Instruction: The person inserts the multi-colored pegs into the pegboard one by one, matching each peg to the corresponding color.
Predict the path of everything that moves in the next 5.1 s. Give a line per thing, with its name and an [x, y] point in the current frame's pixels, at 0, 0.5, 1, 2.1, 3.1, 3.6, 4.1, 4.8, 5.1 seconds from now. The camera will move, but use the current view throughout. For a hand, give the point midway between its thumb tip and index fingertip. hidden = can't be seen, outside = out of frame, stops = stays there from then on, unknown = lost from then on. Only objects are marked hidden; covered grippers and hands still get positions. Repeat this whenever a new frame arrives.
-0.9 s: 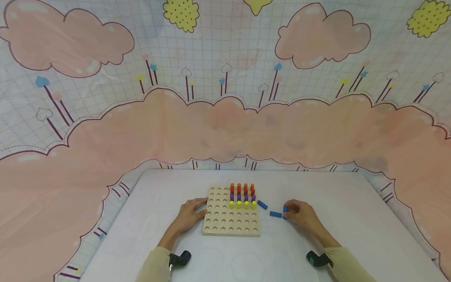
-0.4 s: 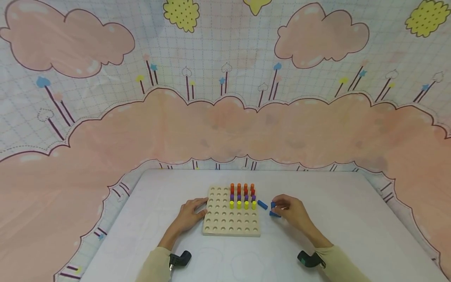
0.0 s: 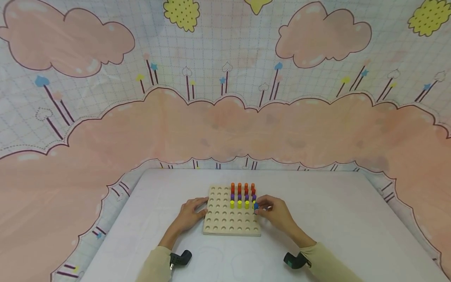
blue wooden peg: [256, 206] [240, 208] [233, 209] stops
blue wooden peg: [276, 213] [276, 213] [276, 213] [276, 213] [275, 211] [275, 210] [274, 209] [255, 203] [244, 205]
right hand: [251, 208] [235, 208] [228, 209] [233, 206] [265, 208] [265, 211] [267, 210] [249, 205] [239, 205]

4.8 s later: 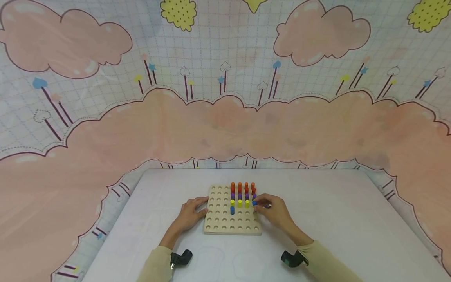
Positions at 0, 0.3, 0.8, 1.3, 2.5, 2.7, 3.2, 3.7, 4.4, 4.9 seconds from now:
blue wooden peg: [255, 203] [244, 205] [240, 209] stops
blue wooden peg: hidden hidden hidden hidden [262, 202] [262, 202] [262, 201] [264, 200] [251, 209] [248, 210]
right hand: [249, 205] [239, 206] [236, 208] [236, 210] [257, 199] [256, 199] [258, 201] [260, 201] [246, 210] [244, 211]

